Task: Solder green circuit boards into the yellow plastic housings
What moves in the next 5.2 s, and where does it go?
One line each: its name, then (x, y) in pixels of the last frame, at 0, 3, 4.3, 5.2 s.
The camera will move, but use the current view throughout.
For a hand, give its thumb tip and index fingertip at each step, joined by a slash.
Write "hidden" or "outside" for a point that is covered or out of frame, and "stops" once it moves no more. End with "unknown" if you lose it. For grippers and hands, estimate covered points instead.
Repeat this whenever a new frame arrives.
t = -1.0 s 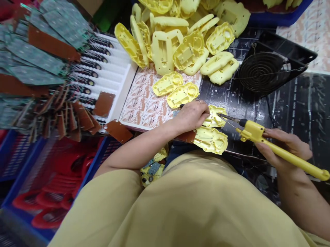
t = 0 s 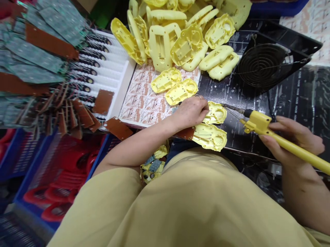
yellow soldering gun: (269, 132) hidden (199, 86) (273, 115)
yellow plastic housing: (181, 91) (181, 91) (184, 92) (212, 100)
green circuit board with brown back: (175, 110) (186, 117) stops
green circuit board with brown back: (119, 128) (171, 102) (158, 119) hidden
left hand: (204, 110)/(206, 113) (164, 101)/(167, 96) (163, 93)/(167, 97) (201, 100)/(204, 102)

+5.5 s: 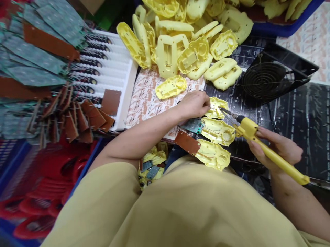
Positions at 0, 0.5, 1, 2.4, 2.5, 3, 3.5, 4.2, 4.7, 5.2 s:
yellow soldering gun: (258, 139) (252, 138) (264, 135) (257, 129) (256, 129) (265, 127) (256, 127) (280, 135) (253, 129) (243, 129)
yellow plastic housing: (219, 131) (219, 131) (219, 131) (219, 131) (219, 131) (219, 131) (219, 131) (219, 131) (219, 131) (212, 133)
yellow plastic housing: (215, 108) (215, 108) (215, 108) (215, 108) (215, 108) (215, 108) (215, 108) (215, 108) (206, 107) (199, 114)
green circuit board with brown back: (187, 143) (187, 143) (187, 143) (187, 143) (187, 143) (187, 143) (187, 143) (187, 143) (191, 147) (188, 157)
green circuit board with brown back: (191, 125) (191, 125) (191, 125) (191, 125) (191, 125) (191, 125) (191, 125) (191, 125) (192, 132) (192, 143)
green circuit board with brown back: hidden hidden hidden hidden hidden hidden hidden (192, 109) (188, 116) (188, 134)
left hand: (205, 108)/(208, 109) (204, 108)/(207, 109) (205, 107)/(206, 107) (206, 104)/(208, 105) (206, 104)/(208, 105) (206, 104)/(208, 106) (206, 104)/(208, 106) (201, 113)/(204, 97) (190, 149)/(198, 116) (188, 147)/(193, 121)
right hand: (247, 138)/(254, 129) (244, 136)/(248, 141) (251, 134)/(271, 118) (245, 130)/(250, 127) (244, 130)/(249, 126) (253, 130)/(261, 126) (243, 130)/(248, 129) (260, 143)/(267, 123) (229, 141)/(235, 132) (223, 140)/(230, 133)

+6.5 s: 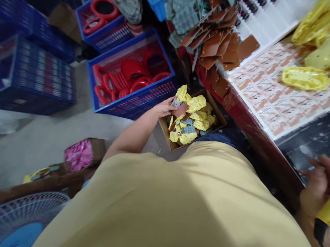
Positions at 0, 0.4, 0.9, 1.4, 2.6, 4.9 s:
yellow soldering gun: (324, 214) (317, 207) outside outside outside hidden
yellow plastic housing: outside outside outside outside (301, 125) (308, 131)
yellow plastic housing: outside outside outside outside (325, 171) (305, 157)
left hand: (179, 111)/(180, 96) (169, 116)/(169, 122) (185, 117)/(183, 112) (325, 121)/outside (297, 121)/(308, 117) unknown
right hand: (306, 168)/(316, 169) (300, 165)/(305, 165) (306, 164)/(320, 170) outside outside unknown

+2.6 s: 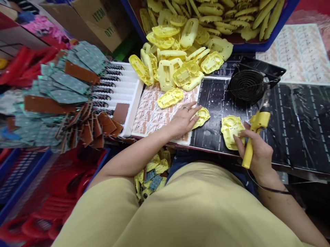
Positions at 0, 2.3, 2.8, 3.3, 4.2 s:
yellow soldering gun: (256, 130) hidden hidden (252, 131) (241, 132)
yellow plastic housing: (232, 132) (217, 134) stops
green circuit board with brown back: hidden hidden (147, 94) (174, 132) (174, 132)

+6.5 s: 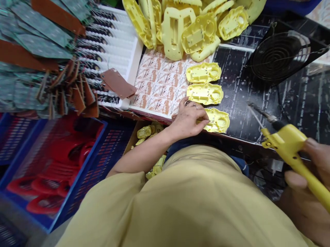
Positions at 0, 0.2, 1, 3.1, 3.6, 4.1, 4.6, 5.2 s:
yellow soldering gun: (291, 152) (274, 161) (259, 159) (265, 146) (289, 131) (262, 110) (239, 93) (233, 96)
left hand: (207, 121)/(205, 123) (207, 121)/(205, 124) (206, 121)/(205, 124) (206, 119)/(204, 123) (207, 119)/(205, 122) (211, 119)/(211, 119) (112, 52)/(108, 59) (112, 25)/(118, 44)
right hand: (278, 161)/(303, 144) (258, 161)/(275, 153) (247, 157)/(254, 162) (251, 149)/(259, 152) (270, 134)/(285, 130) unknown

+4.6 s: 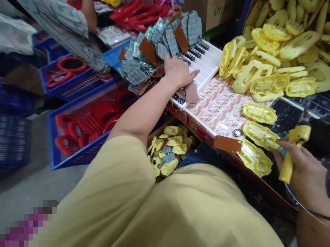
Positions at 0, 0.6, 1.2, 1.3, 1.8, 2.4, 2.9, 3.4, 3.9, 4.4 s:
yellow soldering gun: (294, 146) (282, 144) outside outside (305, 196) (315, 201) (318, 205) (303, 197) outside (306, 198)
yellow plastic housing: (261, 135) (258, 132) (273, 146) stops
left hand: (200, 72)/(192, 73) (228, 65)/(214, 72) (258, 137)/(259, 140) (257, 137)/(258, 140) (257, 137)/(257, 140) (257, 136)/(258, 139) (260, 136)/(260, 138) (256, 139)/(255, 141) stops
right hand: (273, 148)/(273, 141) (267, 146)/(265, 143) (299, 185)/(309, 174) (312, 203)/outside (288, 189)/(302, 192) (297, 193)/(311, 196) (297, 196)/(316, 198) (283, 188)/(296, 196) (311, 195)/(321, 200) (290, 188)/(303, 193)

